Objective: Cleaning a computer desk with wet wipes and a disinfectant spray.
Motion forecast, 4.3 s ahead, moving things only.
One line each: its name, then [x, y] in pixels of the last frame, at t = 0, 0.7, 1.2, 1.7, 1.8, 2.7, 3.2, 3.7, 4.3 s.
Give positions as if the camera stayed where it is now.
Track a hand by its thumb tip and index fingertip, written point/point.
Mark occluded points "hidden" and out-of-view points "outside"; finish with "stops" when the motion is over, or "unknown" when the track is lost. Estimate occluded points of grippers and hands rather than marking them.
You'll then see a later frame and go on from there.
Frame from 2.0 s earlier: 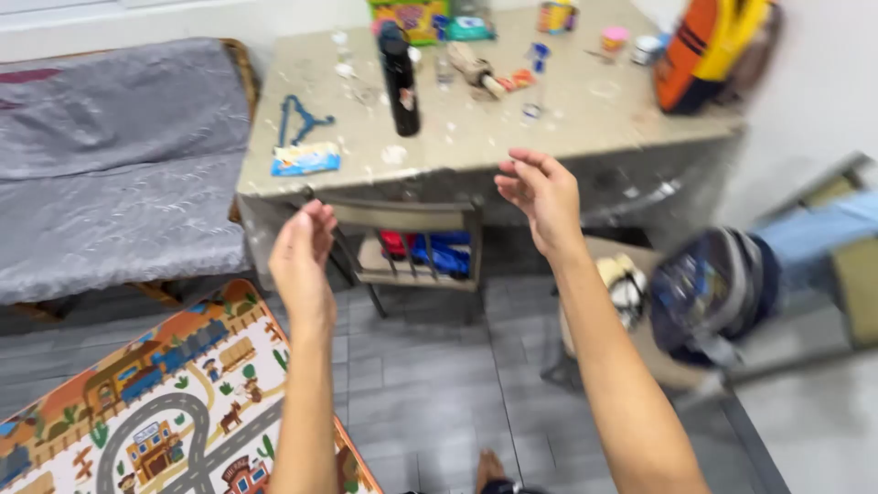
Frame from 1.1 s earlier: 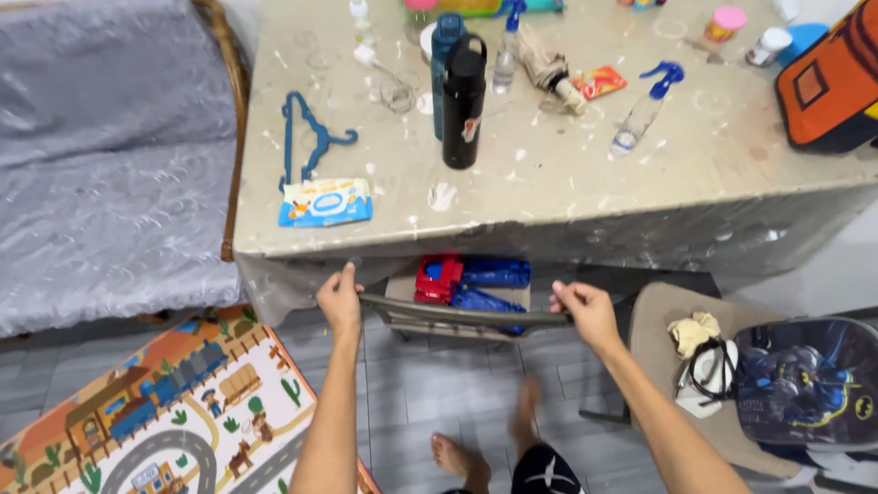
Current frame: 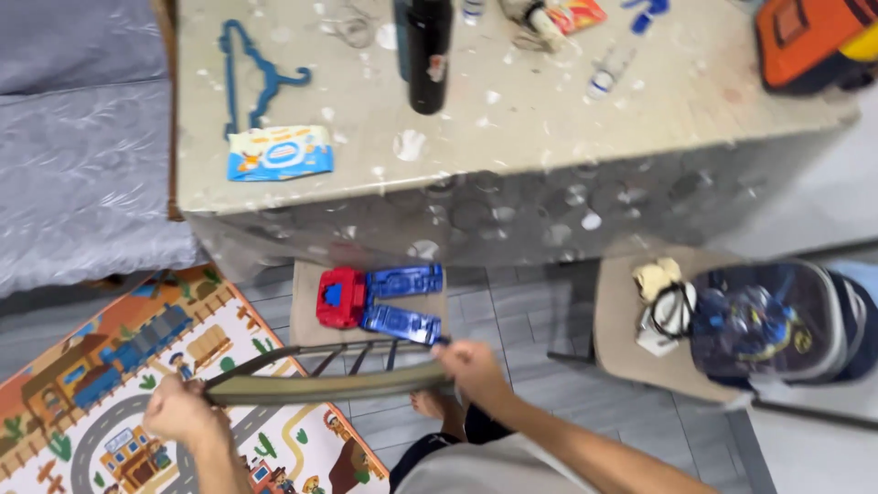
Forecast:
metal chair with beige seat: [350, 350] [339, 367] [467, 139] [467, 139] [467, 139] hidden hidden hidden hidden
black water bottle: [429, 52] [429, 52] [420, 26] [420, 6] [423, 3] outside outside outside outside
clear spray bottle with blue trigger: [621, 51] [621, 51] [621, 51] [621, 51] [621, 51] outside outside outside outside
red ketchup pouch: [579, 14] [579, 14] [579, 14] [579, 14] [579, 14] [579, 14] [579, 14] outside [605, 39]
left hand: [177, 373]/[182, 388] [146, 411]/[122, 416] [409, 13]/outside outside outside outside outside outside [604, 58]/[594, 38]
right hand: [437, 353]/[443, 374] [418, 217]/[413, 218] [412, 45]/outside [424, 25]/outside [434, 16]/outside outside outside outside outside

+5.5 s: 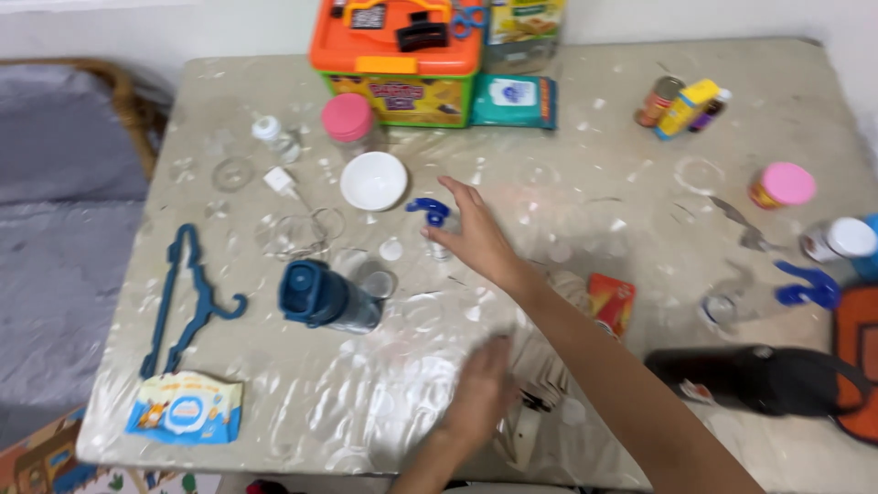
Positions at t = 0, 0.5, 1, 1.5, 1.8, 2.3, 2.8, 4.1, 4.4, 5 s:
teal water bottle: [327, 298] [321, 297] [463, 300] [547, 277] [570, 285] stops
clear spray bottle with blue trigger and label: [436, 229] [520, 197] [597, 199] [619, 207] stops
white bowl: [375, 181] [375, 181] [375, 181] [375, 181] [375, 181] [400, 215] [511, 380] [647, 415] stops
teal wet wipes pack: [514, 100] [514, 100] [514, 100] [514, 100] [514, 100] [514, 100] [514, 100] [514, 100] [514, 100] [538, 100]
left hand: [515, 389]/[508, 336] [354, 299]/[294, 273] [492, 318]/[451, 267] [566, 282]/[542, 237] [417, 229]/[398, 221] [378, 228]/[377, 237] [476, 382]/[476, 376] [395, 279]/[398, 274] [379, 281]/[380, 275] [377, 258]/[380, 249]
right hand: [428, 232]/[442, 179] [518, 173]/[529, 170] [604, 173]/[624, 162] [524, 205]/[522, 183] [471, 266]/[471, 261] [500, 330]/[499, 325] [545, 390]/[543, 376] [489, 209]/[486, 226] [508, 163]/[507, 164] [523, 117]/[533, 125]

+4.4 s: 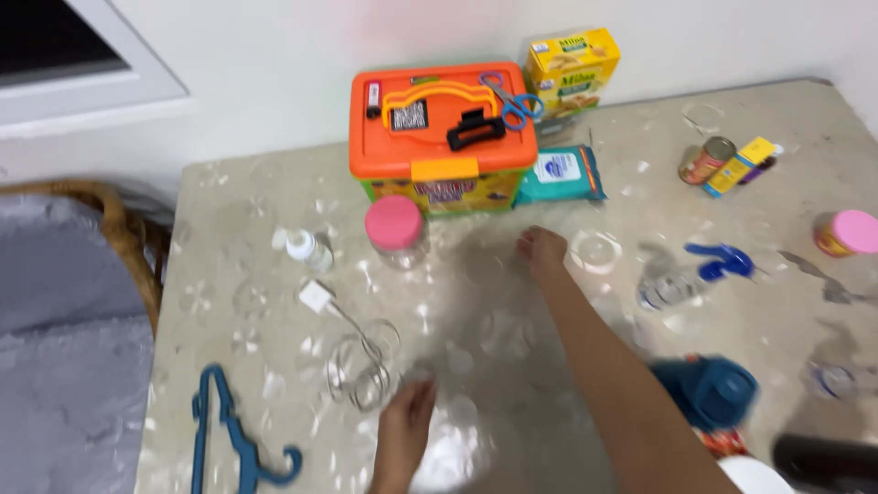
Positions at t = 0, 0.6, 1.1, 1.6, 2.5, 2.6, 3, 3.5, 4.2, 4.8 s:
teal wet wipes pack: [560, 174] [560, 164] [539, 267] [463, 446] stops
small clear plastic cap: [449, 403] [449, 403] [449, 403] [377, 473] [465, 486] outside outside outside [510, 473] [472, 461]
left hand: [431, 394]/[429, 384] [423, 365]/[422, 351] [455, 424]/[441, 385] [396, 480]/[371, 449] outside/[444, 459] outside/[452, 452] [463, 452]/[453, 424] [489, 466]/[485, 442] outside/[498, 442] [488, 483]/[460, 437]
right hand: [532, 227]/[529, 228] [538, 177]/[547, 182] [530, 298]/[555, 294] [491, 490]/[506, 453] outside/[468, 458] outside/[521, 467] outside outside/[707, 487] [526, 485]/[531, 431] [488, 482]/[488, 430]

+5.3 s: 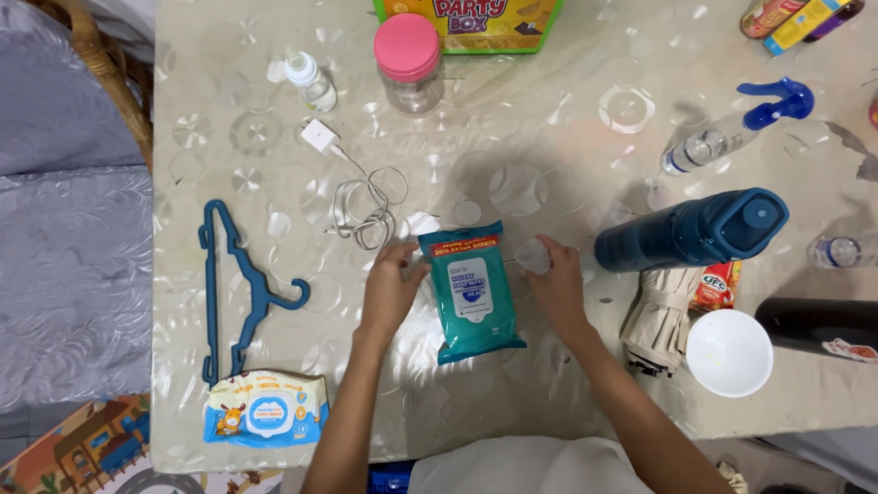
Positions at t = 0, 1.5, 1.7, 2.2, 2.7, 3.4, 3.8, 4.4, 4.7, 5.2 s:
teal wet wipes pack: [471, 292] [464, 296] [480, 305] [467, 307] [443, 307] [447, 312] stops
white wet wipe: hidden hidden hidden hidden [499, 258] [597, 163] stops
clear jar with pink lid: [409, 60] [409, 60] [409, 60] [409, 60] [409, 60] [413, 63] [420, 70] [452, 163] [472, 138] [410, 127]
left hand: [432, 269]/[419, 246] [464, 263]/[451, 264] [454, 299]/[441, 303] [446, 302]/[435, 312] [474, 322]/[458, 275] [442, 84]/[383, 19] [433, 82]/[409, 43] [415, 109]/[447, 135] [475, 134]/[443, 86] [428, 153]/[385, 86]
right hand: [525, 274]/[538, 235] [482, 306]/[481, 301] [478, 315]/[481, 313] [468, 311]/[469, 308] [510, 190]/[502, 193] [613, 130]/[640, 118] [540, 146]/[526, 142] [452, 199]/[480, 132] [531, 132]/[489, 130] [489, 146]/[490, 135]

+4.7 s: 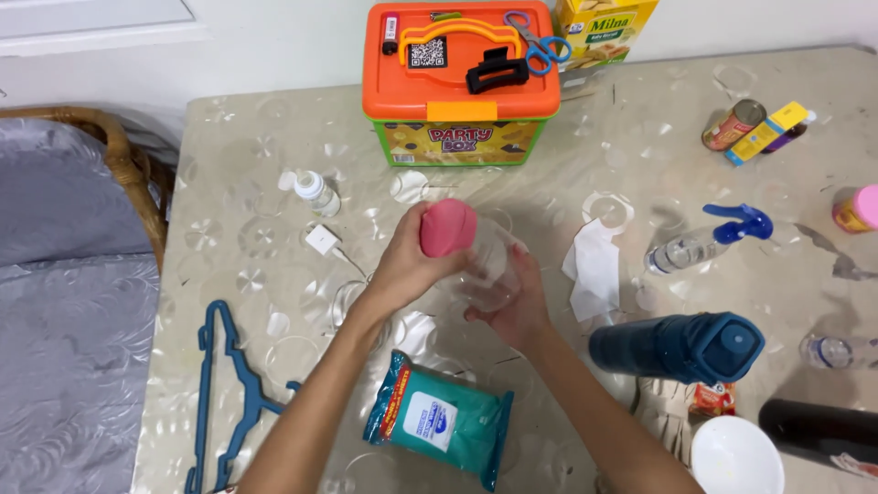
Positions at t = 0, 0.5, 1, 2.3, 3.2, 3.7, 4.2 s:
small clear plastic cap: [532, 351] [532, 351] [532, 351] hidden [495, 265] [486, 268] [513, 190]
white wet wipe: [593, 270] [593, 270] [589, 247] [568, 290] [567, 298] [565, 288] [560, 246]
clear jar with pink lid: [468, 250] [408, 234] [418, 223] stops
small baby bottle: [317, 193] [317, 193] [313, 197] [485, 284] [496, 272] [484, 273] [511, 196]
left hand: [470, 252]/[439, 205] [426, 259]/[386, 198] [321, 198]/[267, 178] [501, 306]/[471, 261] [511, 279]/[485, 248] [497, 284]/[472, 248] [524, 206]/[491, 173]
right hand: [524, 245]/[484, 239] [485, 246]/[486, 234] [580, 263]/[603, 243] [568, 324]/[562, 290] [569, 329]/[567, 306] [562, 320]/[564, 292] [537, 267]/[548, 238]

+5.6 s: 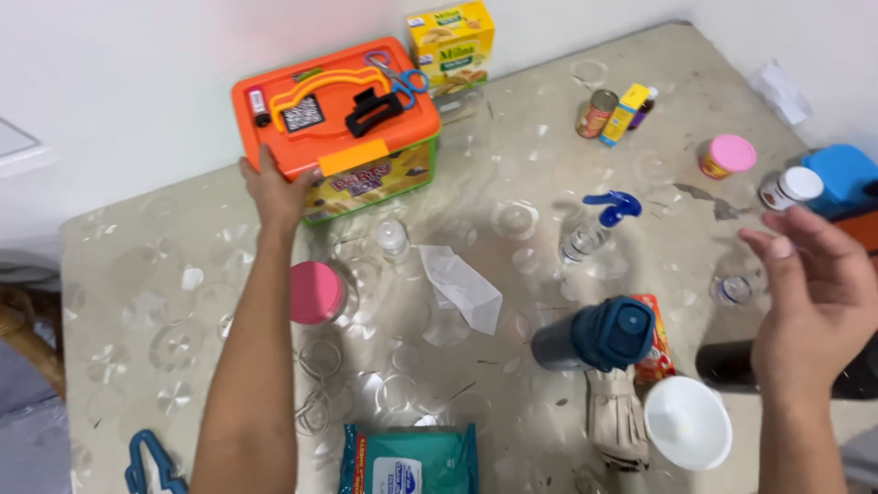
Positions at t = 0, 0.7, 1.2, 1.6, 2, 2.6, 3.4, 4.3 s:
clear spray bottle with blue trigger and label: [595, 229] [624, 221] [626, 236] [567, 204] [491, 312] [478, 436] [477, 361] [484, 383]
teal wet wipes pack: [409, 461] [409, 461] [409, 461] [431, 476] [423, 470] [537, 463] stops
blue plastic hanger: [151, 467] [151, 467] [151, 467] [151, 467] [151, 467] [151, 467] outside outside
left hand: [314, 170]/[262, 145] [633, 395]/[576, 310] [534, 422]/[475, 383] [436, 455]/outside [456, 475]/[417, 473] outside outside outside
right hand: [779, 239]/[794, 215] [604, 211]/[631, 169] [586, 197]/[613, 199] [517, 191]/[534, 172] [396, 331]/[399, 272] [412, 465]/[434, 422] [454, 334]/[469, 297] outside/[305, 462]

